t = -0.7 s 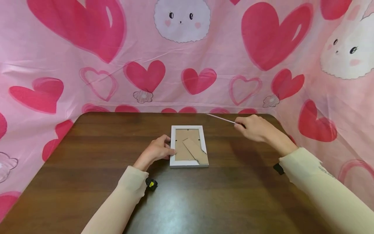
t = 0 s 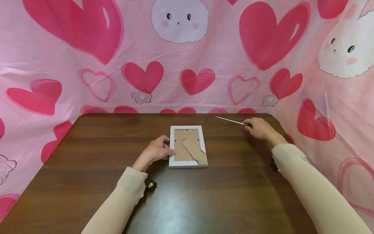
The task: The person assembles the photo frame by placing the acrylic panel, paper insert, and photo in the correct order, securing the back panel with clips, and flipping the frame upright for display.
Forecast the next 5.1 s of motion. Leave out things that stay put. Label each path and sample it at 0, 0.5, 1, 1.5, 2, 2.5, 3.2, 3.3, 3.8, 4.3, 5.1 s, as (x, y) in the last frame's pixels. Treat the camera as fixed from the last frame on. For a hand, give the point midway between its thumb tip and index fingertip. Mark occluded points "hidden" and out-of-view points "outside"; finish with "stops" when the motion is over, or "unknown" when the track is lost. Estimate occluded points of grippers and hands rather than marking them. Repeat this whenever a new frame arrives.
left hand: (172, 148) (172, 148) (172, 148) (172, 148) (171, 148) (168, 139) (167, 139) (167, 141) (171, 147) (173, 149) (172, 142)
right hand: (245, 126) (243, 126) (243, 127) (242, 127) (232, 117) (219, 121) (205, 138) (204, 140) (203, 143) (200, 144) (197, 143)

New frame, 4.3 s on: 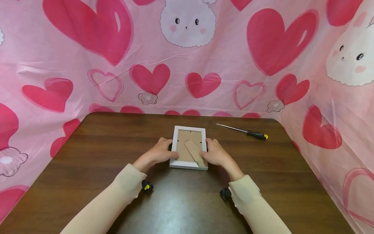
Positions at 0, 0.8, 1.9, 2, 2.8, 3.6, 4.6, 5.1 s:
white photo frame: (189, 147) (187, 142) (179, 134) (178, 134) (187, 132) (193, 136) (192, 142) (193, 145)
left hand: (176, 150) (176, 143) (174, 130) (174, 130) (188, 139) (199, 158) (201, 165) (185, 152)
right hand: (203, 147) (200, 146) (212, 123) (213, 122) (215, 119) (218, 119) (209, 133) (208, 134)

